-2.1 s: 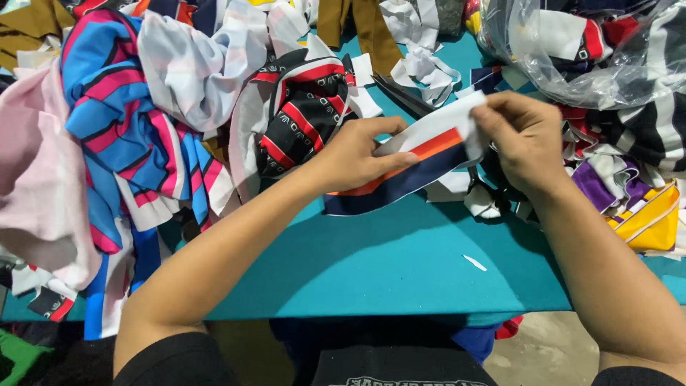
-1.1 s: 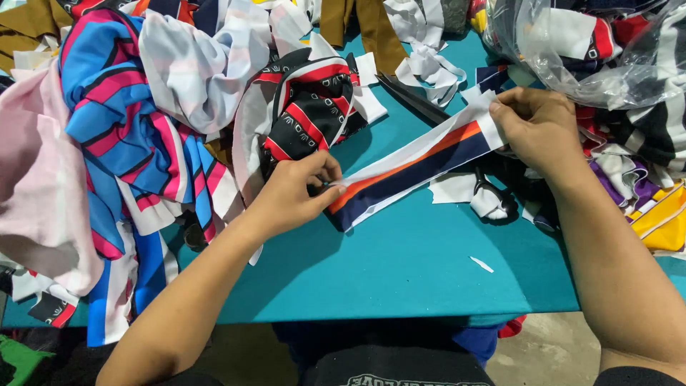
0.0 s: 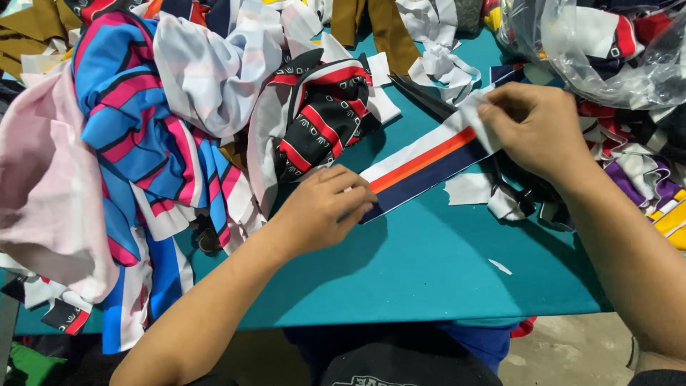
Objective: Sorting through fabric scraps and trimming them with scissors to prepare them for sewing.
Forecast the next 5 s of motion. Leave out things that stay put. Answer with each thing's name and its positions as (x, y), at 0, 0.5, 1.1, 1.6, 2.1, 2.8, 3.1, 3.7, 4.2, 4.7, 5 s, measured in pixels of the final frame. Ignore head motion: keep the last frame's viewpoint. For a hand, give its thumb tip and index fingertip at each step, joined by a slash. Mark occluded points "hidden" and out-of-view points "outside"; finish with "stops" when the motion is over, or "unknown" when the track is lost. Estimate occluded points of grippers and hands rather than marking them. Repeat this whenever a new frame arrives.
navy, orange and white striped fabric strip: (423, 166) (377, 177) (393, 182) (393, 186) (388, 187) (405, 189) (401, 200) (399, 198) (397, 194) (399, 194) (416, 182)
left hand: (369, 209)/(373, 201) (340, 180)/(354, 168) (348, 201)/(352, 206) (353, 209)/(357, 217) (356, 190)/(362, 168) (357, 201)/(362, 205) (357, 192)/(368, 185) (367, 219)/(383, 193) (363, 213)/(373, 196) (365, 210)/(373, 195) (382, 230)/(384, 206)
right hand: (482, 112)/(476, 107) (366, 184)/(356, 181) (441, 157)/(440, 137) (426, 167)/(430, 166) (423, 166)/(415, 152) (450, 166)/(439, 181) (448, 154)/(444, 146) (417, 203)/(419, 172) (422, 195)/(432, 173) (428, 195)/(438, 207) (454, 163)/(462, 177)

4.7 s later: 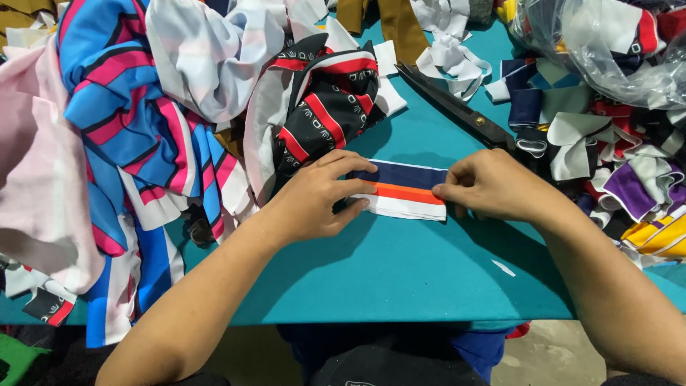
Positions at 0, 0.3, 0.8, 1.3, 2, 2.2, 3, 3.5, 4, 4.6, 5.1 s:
navy, orange and white striped fabric strip: (403, 191) (421, 179) (425, 174) (392, 186) (395, 185) (399, 184) (390, 197) (395, 184) (394, 196) (396, 217) (394, 205)
left hand: (367, 206)/(376, 191) (384, 228)/(387, 203) (378, 220)/(389, 200) (380, 208)/(382, 197) (366, 196)/(378, 195) (361, 193)/(379, 197) (385, 194)/(387, 152) (378, 181)/(384, 175) (371, 208)/(381, 199) (390, 216)/(396, 197) (388, 210)/(392, 191)
right hand: (433, 193)/(442, 206) (461, 160)/(468, 176) (465, 154)/(473, 160) (397, 180)/(394, 179) (401, 179)/(401, 160) (415, 165)/(421, 162) (400, 188)/(394, 183) (407, 184)/(396, 180) (416, 204)/(410, 205) (408, 212)/(404, 218) (408, 190)/(400, 194)

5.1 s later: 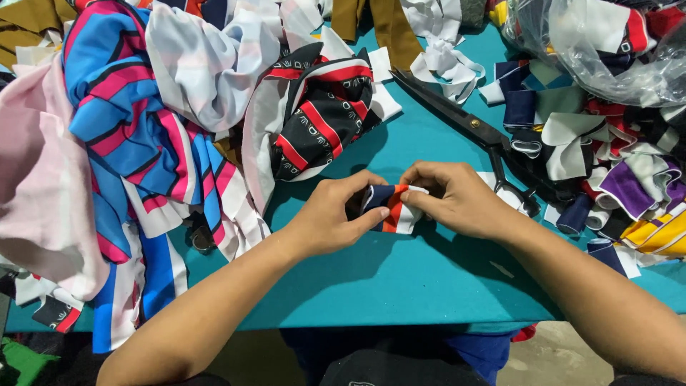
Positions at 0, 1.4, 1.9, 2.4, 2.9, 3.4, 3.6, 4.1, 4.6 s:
navy, orange and white striped fabric strip: (391, 207) (390, 212) (385, 202) (388, 213) (391, 219) (393, 200) (389, 203) (402, 200) (404, 195)
left hand: (385, 211)/(388, 193) (375, 220)/(375, 216) (379, 219)/(383, 195) (387, 238)/(394, 185) (376, 202)/(383, 199) (385, 211)/(387, 181) (384, 209)/(384, 205) (376, 198)/(374, 185) (387, 218)/(389, 215)
right hand: (404, 192)/(397, 196) (399, 206)/(404, 198) (397, 202)/(395, 196) (403, 205)/(395, 196) (404, 199)/(394, 207) (393, 207)/(388, 198) (395, 194)/(391, 196) (409, 181)/(410, 180) (408, 180)/(410, 171)

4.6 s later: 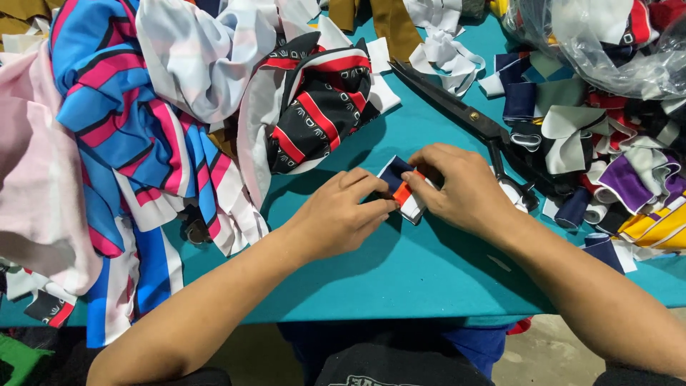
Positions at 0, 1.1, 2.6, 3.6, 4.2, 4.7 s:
navy, orange and white striped fabric strip: (402, 189) (386, 200) hidden hidden hidden hidden
large black and red patterned fabric: (313, 105) (313, 105) (313, 105) (313, 105) (330, 131) (330, 160)
left hand: (385, 212)/(387, 209) (379, 203)/(389, 177) (532, 152)/(545, 143) (534, 182)/(555, 175) (359, 183)/(368, 176) (281, 114)/(268, 79)
right hand: (406, 174)/(408, 165) (393, 205)/(393, 200) (592, 39)/(609, 18) (554, 208)/(556, 193) (469, 186)/(463, 145) (460, 126)/(473, 96)

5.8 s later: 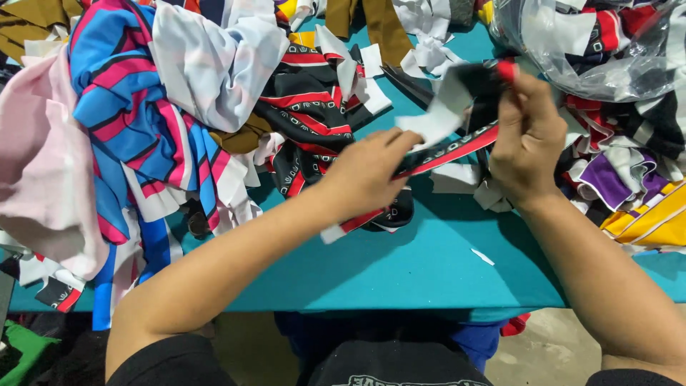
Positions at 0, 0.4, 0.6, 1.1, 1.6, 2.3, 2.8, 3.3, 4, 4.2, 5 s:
large black and red patterned fabric: (309, 134) (317, 112) (316, 139) (306, 134) (297, 123) (273, 128) (290, 112) (288, 93) (288, 93) (288, 93) (317, 94)
narrow black and red patterned strip: (456, 145) (411, 187) (403, 166) (361, 25) (315, 21) (301, 26) stops
pale pink fabric: (48, 166) (48, 166) (48, 166) (48, 166) (48, 166) (48, 166) (48, 166) (106, 168) (365, 161) (411, 182) (371, 200)
blue and magenta striped fabric: (129, 116) (129, 116) (129, 116) (129, 116) (129, 116) (129, 116) (129, 116) (12, 193) (108, 167) (102, 155) (107, 155)
left hand: (412, 178)/(421, 151) (341, 185)/(350, 151) (328, 133)/(329, 133) (344, 167)/(328, 158) (344, 169)/(333, 160) (338, 180)/(338, 164) (151, 153)/(155, 143) (154, 211)/(173, 199) (281, 180)/(255, 137) (249, 130)/(231, 86) (305, 133)/(310, 90)
right hand: (505, 94)/(498, 74) (438, 178)/(421, 149) (429, 197)/(414, 180) (377, 1)/(377, 13) (320, 18)/(325, 27) (339, 163)/(346, 134) (335, 104)/(319, 77) (241, 146)/(231, 148) (434, 124)/(428, 118) (545, 95)/(532, 92) (465, 175)/(453, 144)

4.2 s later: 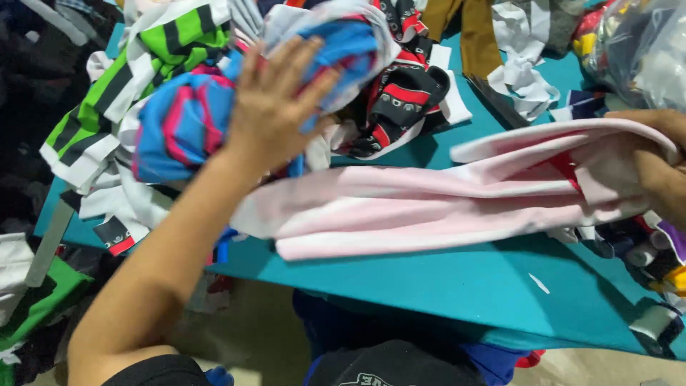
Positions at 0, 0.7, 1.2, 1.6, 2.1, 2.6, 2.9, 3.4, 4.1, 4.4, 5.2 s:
large black and red patterned fabric: (403, 103) (410, 95) (313, 78) (307, 76) (296, 72) (282, 68) (276, 66) (315, 70) (291, 61) stops
pale pink fabric: (461, 198) (423, 208) (425, 208) (426, 209) (423, 209) (421, 209) (421, 207) (420, 207) (488, 193) (549, 221) (508, 216)
blue and magenta striped fabric: (220, 113) (226, 114) (213, 152) stops
left hand: (337, 117)/(336, 71) (384, 130)/(402, 89) (170, 17)/outside unknown
right hand: (628, 140)/(614, 134) (530, 203)/(525, 169) (531, 203)/(525, 169) (533, 202)/(523, 168) (532, 202)/(523, 167) (534, 201)/(524, 166) (534, 199)/(524, 163) (533, 199)/(524, 163) (618, 165)/(637, 145) (609, 181)/(607, 143) (576, 125)/(570, 104)

